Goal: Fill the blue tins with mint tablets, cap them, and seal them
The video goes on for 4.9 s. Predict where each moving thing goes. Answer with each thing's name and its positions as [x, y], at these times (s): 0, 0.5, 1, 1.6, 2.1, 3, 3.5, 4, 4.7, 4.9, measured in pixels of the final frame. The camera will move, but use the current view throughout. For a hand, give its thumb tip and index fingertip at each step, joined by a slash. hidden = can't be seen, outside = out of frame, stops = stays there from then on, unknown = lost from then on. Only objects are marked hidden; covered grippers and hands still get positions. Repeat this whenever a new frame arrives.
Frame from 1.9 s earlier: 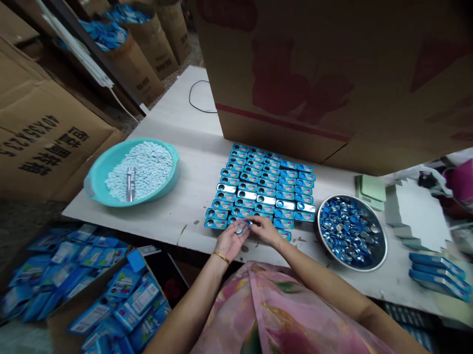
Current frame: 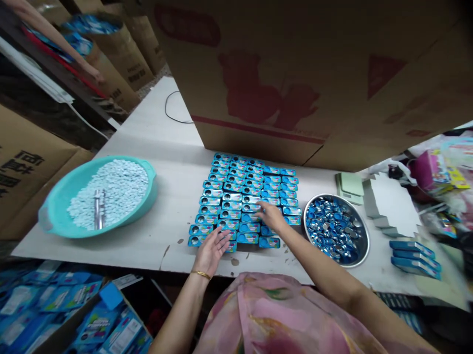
handful of blue round caps: hidden hidden [307, 216] [236, 230] [223, 228] [222, 226] [228, 220] [231, 215] [229, 210] [230, 205]
left hand: [217, 232]/[221, 227] [238, 227]/[239, 224] [276, 214]/[287, 217] [236, 219]/[239, 220] [220, 218]/[224, 219] [221, 213]/[225, 214] [224, 209]/[227, 208] [233, 207]/[236, 204] [228, 201]/[230, 198] [228, 198]/[232, 197]
right hand: [259, 215]/[259, 204] [313, 225]/[317, 220] [299, 213]/[297, 209] [256, 204]/[252, 203] [244, 207]/[243, 197] [240, 189]/[242, 187] [229, 213]/[224, 211] [245, 190]/[244, 188] [230, 206]/[227, 200] [233, 208]/[232, 207]

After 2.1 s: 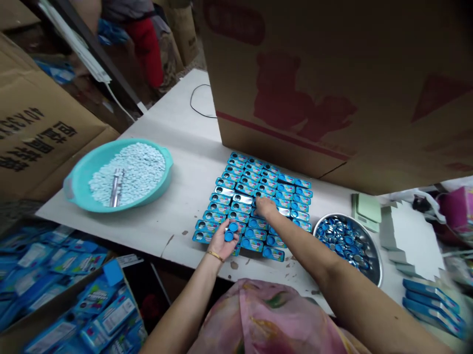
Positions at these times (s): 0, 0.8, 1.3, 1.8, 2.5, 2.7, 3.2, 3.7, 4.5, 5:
handful of blue round caps: [231, 231] [230, 229] [237, 224] [241, 219] [239, 213] [242, 209] [247, 207] [248, 206] [246, 201] [244, 200]
left hand: [230, 220]/[233, 222] [232, 216]/[235, 217] [234, 212]/[238, 211] [244, 212]/[247, 209] [240, 205]/[242, 202] [240, 201]/[245, 201] [246, 201]/[247, 200] [248, 201]/[250, 197] [247, 197]/[248, 190] [243, 195]/[244, 194]
right hand: [254, 213]/[255, 203] [253, 194]/[255, 192] [239, 217]/[235, 214] [258, 196]/[257, 194] [242, 210]/[239, 203] [244, 213]/[244, 211] [249, 208]/[250, 207] [255, 198]/[253, 196] [250, 194]/[247, 192] [265, 180]/[265, 176]

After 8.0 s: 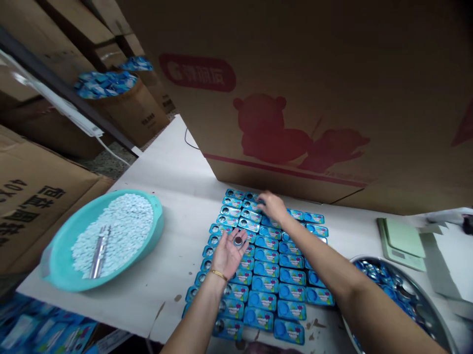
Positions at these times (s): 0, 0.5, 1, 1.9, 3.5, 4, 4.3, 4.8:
handful of blue round caps: hidden hidden hidden [378, 301] [214, 257] [225, 260] [218, 258] [219, 252]
left hand: [228, 230]/[238, 228] [220, 241]/[225, 233] [216, 261]/[220, 251] [259, 289]/[259, 280] [213, 242]/[220, 238] [223, 241]/[230, 241] [214, 242]/[220, 242] [215, 239]/[221, 237]
right hand: [253, 211]/[254, 204] [250, 191]/[248, 190] [245, 191]/[247, 188] [374, 298]/[373, 291] unknown

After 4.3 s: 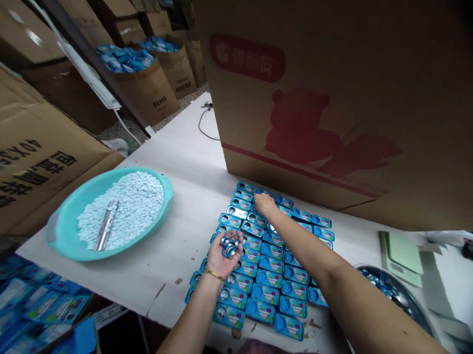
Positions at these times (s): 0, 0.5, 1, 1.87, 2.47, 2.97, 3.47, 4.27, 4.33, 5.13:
handful of blue round caps: [229, 246] [230, 240] [236, 248] [107, 211] [102, 216] [131, 228] [107, 228] hidden hidden [215, 270]
left hand: [226, 230]/[232, 231] [227, 227]/[233, 226] [237, 231]/[243, 229] [118, 205]/[115, 204] [102, 213]/[102, 214] [139, 214]/[139, 215] [112, 208]/[113, 209] [125, 214]/[122, 219] [127, 216]/[128, 221] [217, 252]/[222, 246]
right hand: [256, 208]/[255, 201] [243, 225]/[237, 222] [249, 225]/[252, 227] [226, 247]/[226, 250] [239, 263]/[237, 264] [217, 260]/[214, 257] [117, 217]/[109, 213] [231, 285]/[226, 285] [229, 278]/[225, 277] [251, 214]/[251, 209]

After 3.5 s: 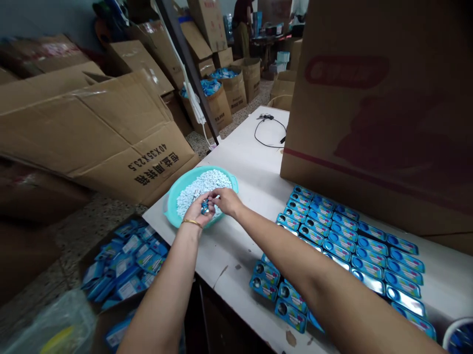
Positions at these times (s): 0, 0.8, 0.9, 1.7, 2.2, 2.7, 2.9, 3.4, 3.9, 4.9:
handful of blue round caps: [205, 206] hidden hidden [283, 260] [291, 254] [290, 258] [285, 256] [288, 264] [278, 264] [282, 276]
left hand: [209, 193]/[210, 194] [210, 200]/[208, 203] [214, 201]/[213, 205] [285, 245]/[288, 241] [293, 234]/[295, 238] [293, 241]/[295, 240] [288, 239]/[291, 238] [291, 247]/[292, 241] [276, 254]/[277, 252] [290, 270]/[283, 265]
right hand: [212, 199]/[207, 196] [299, 279]/[291, 279] [298, 272]/[290, 271] [310, 218]/[309, 213] [295, 237]/[294, 236] [310, 227]/[308, 224] [306, 228]/[303, 218] [295, 244]/[293, 244] [305, 243]/[302, 234] [290, 270]/[284, 263]

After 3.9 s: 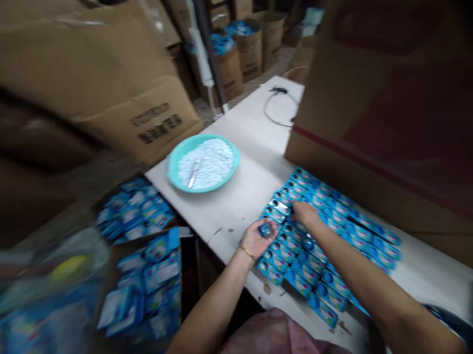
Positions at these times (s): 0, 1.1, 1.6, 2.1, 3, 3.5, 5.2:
handful of blue round caps: [265, 230] [265, 240] [253, 242] [249, 249] [242, 261] hidden [251, 264]
left hand: [264, 222]/[265, 221] [274, 237]/[269, 232] [261, 237]/[256, 235] [266, 248]/[260, 242] [247, 251]/[249, 245] [252, 243]/[253, 244] [251, 259]/[249, 258]
right hand: [293, 219]/[292, 211] [274, 237]/[270, 231] [289, 227]/[288, 222] [276, 239]/[279, 235] [283, 238]/[281, 233] unknown

